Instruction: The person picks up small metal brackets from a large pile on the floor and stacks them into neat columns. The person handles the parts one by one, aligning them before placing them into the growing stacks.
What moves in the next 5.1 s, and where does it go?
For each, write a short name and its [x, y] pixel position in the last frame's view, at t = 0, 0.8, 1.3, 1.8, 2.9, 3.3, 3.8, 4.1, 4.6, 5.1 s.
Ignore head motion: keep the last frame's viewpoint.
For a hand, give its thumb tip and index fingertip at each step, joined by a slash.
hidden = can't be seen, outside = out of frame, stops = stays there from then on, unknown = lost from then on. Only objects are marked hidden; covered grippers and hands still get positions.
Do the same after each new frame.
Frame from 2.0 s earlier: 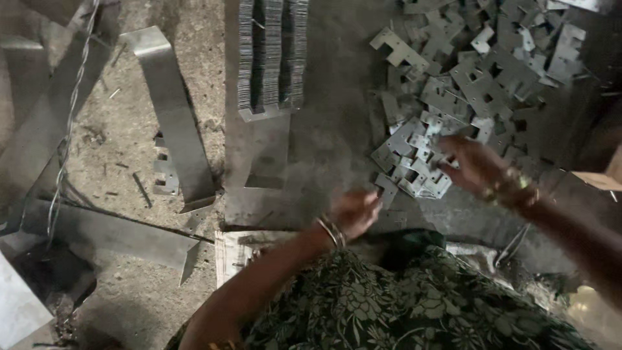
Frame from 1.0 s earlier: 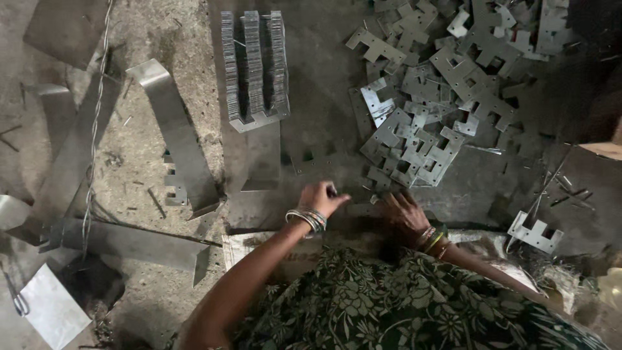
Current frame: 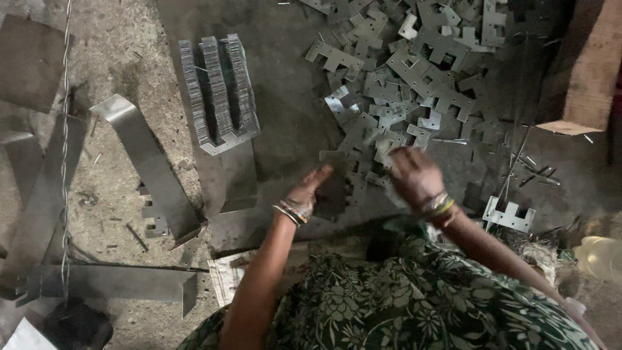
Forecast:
bunch of E-shaped metal plates: [333, 185] [321, 184] [336, 190] [331, 184] [328, 182] [315, 171] [329, 175] [337, 177] [341, 175] [337, 172]
left hand: [319, 185]/[333, 165] [316, 188]/[330, 169] [328, 178]/[332, 165] [312, 167]/[327, 166] [309, 166]/[330, 166] [293, 164]/[309, 163] [308, 164]/[325, 161] [352, 179]/[342, 159] [352, 176]/[346, 162] [349, 175]/[341, 164]
right hand: [389, 173]/[395, 159] [381, 168]/[364, 165] [365, 168]/[353, 147] [396, 158]/[379, 142] [373, 170]/[367, 149] [371, 193]/[355, 186] [358, 164]/[355, 143] [344, 171]/[335, 155] [346, 180]/[337, 171] [380, 167]/[390, 155]

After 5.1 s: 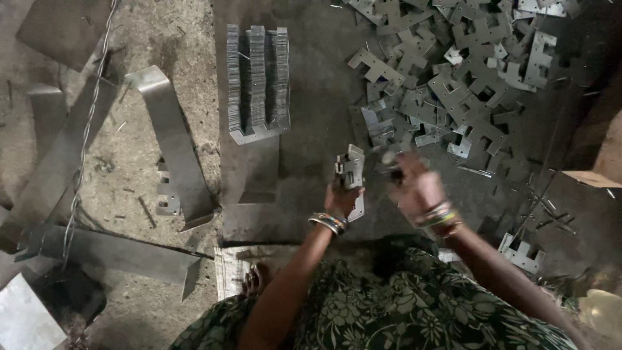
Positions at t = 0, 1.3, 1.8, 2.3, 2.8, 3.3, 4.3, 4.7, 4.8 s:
bunch of E-shaped metal plates: [353, 181] [345, 169] [342, 168] [349, 174] [351, 181] [342, 178] [335, 182] [338, 178] [338, 178]
E-shaped metal plate: hidden hidden [381, 124] [381, 124] [379, 130] [371, 149] hidden hidden hidden
left hand: [364, 185]/[357, 173] [331, 160]/[330, 160] [332, 158]/[335, 154] [343, 163]/[343, 160] [346, 171]/[342, 167] [323, 158]/[338, 157] [321, 163]/[332, 160] [308, 157]/[337, 157] [311, 158]/[339, 159]
right hand: [397, 183]/[409, 173] [381, 135]/[387, 130] [389, 147]/[388, 134] [415, 161]/[403, 137] [398, 137]/[372, 115] [393, 143]/[378, 139] [379, 159]/[377, 145] [389, 162]/[379, 143] [390, 164]/[378, 146]

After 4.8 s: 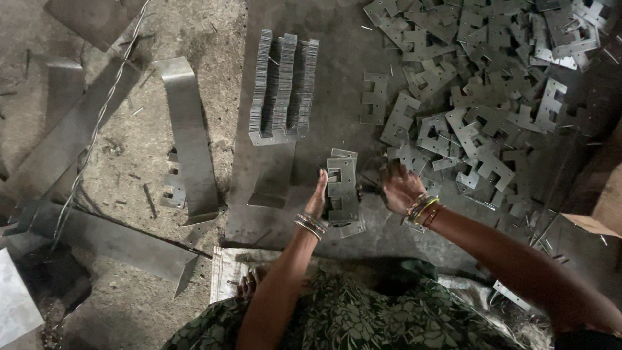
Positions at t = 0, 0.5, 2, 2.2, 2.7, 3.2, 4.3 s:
E-shaped metal plate: [399, 119] [399, 119] [395, 159] [354, 187] hidden hidden hidden
right hand: [395, 186]/[385, 167] [398, 188]/[392, 176] [387, 163]/[394, 142] [383, 186]/[384, 161] [394, 197]/[384, 181] [406, 172]/[415, 164] [369, 190]/[363, 168]

